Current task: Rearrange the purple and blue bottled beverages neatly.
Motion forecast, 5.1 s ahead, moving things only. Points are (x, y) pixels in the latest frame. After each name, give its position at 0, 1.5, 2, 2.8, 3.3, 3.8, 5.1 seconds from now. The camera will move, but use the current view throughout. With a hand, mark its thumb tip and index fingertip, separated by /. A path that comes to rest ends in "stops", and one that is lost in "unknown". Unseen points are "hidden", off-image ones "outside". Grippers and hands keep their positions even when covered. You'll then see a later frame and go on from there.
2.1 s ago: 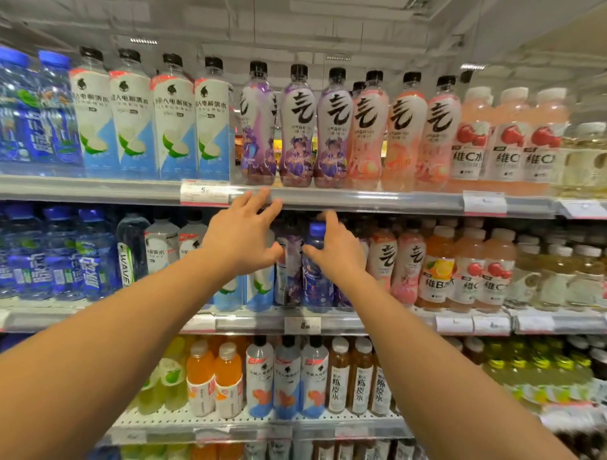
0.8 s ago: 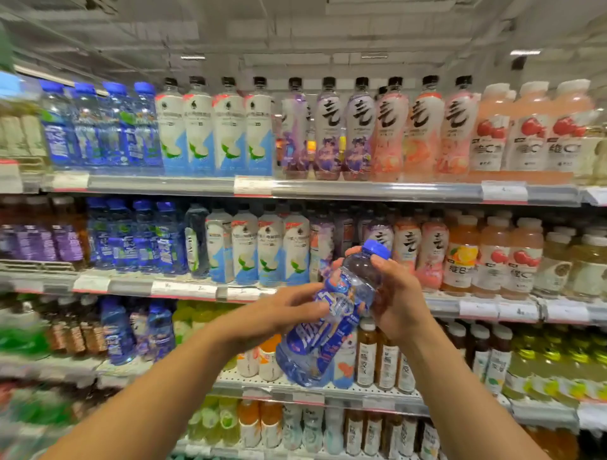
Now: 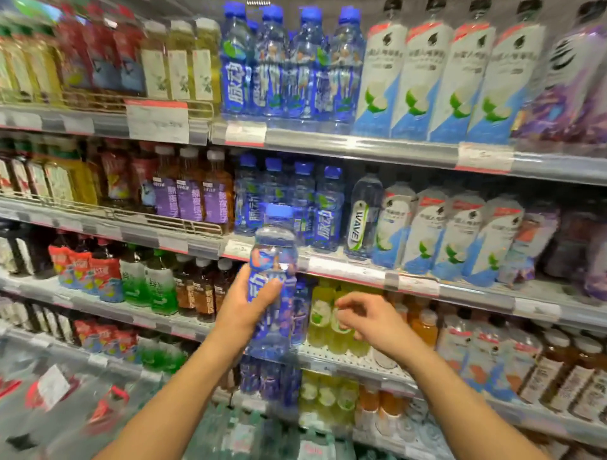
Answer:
blue Mizone drink bottle: (271, 285) (201, 325) (230, 347) (383, 336) (487, 288) (527, 287) (492, 302)
purple sparkling water bottle: hidden (263, 309) (293, 306) (437, 298) (571, 276) outside (563, 254)
left hand: (282, 284)/(276, 262) (207, 307)/(212, 307) (228, 328)/(243, 328) (381, 312)/(397, 315) (521, 307)/(489, 270) (557, 289)/(524, 264) (522, 302)/(477, 269)
right hand: (337, 314)/(335, 308) (261, 298)/(271, 295) (306, 281)/(310, 284) (422, 291)/(450, 262) (549, 271)/(584, 246) (589, 238)/outside (569, 242)/outside

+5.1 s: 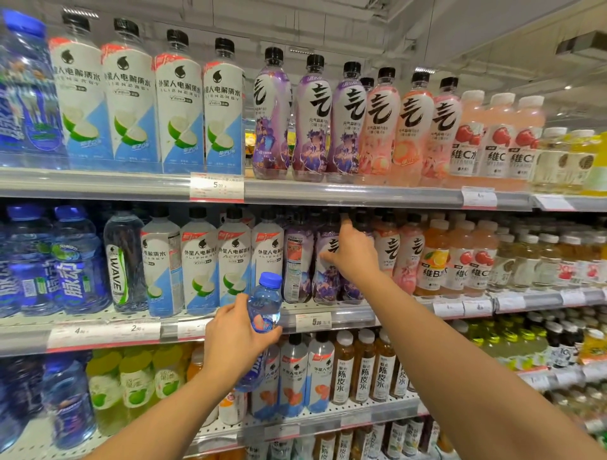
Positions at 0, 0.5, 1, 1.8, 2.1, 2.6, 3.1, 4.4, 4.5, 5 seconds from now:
blue Mizone drink bottle: (260, 330) (259, 334) (259, 332) (175, 349) (102, 372) outside outside (9, 412) stops
left hand: (282, 323)/(248, 297) (282, 326)/(251, 303) (281, 324)/(251, 305) (193, 345)/(160, 330) (114, 390)/(78, 363) outside outside outside outside outside
right hand: (325, 254)/(346, 222) (305, 225)/(306, 217) (294, 221)/(314, 226) (186, 308)/(198, 292) (72, 372)/(103, 330) outside/(13, 362) outside outside/(13, 376) outside/(15, 379) outside/(25, 359)

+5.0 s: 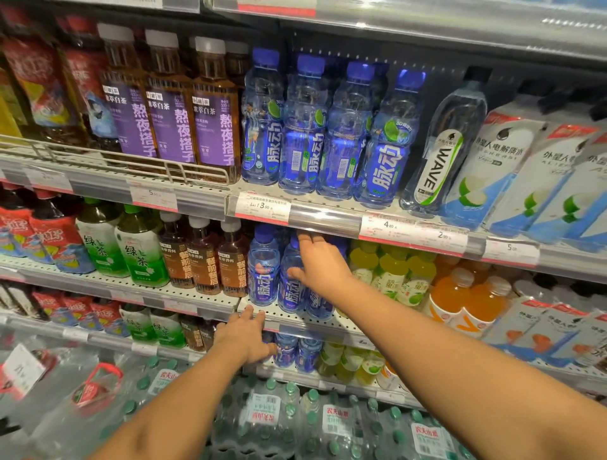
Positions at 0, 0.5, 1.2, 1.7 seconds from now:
blue Mizone drink bottle: (321, 297) (325, 280) stops
left hand: (276, 345)/(262, 311) (267, 245)/(256, 228) (268, 245)/(260, 225) (268, 246)/(264, 228)
right hand: (291, 269)/(303, 238) (326, 260)/(345, 257) (330, 259)/(340, 249) (329, 259)/(338, 250)

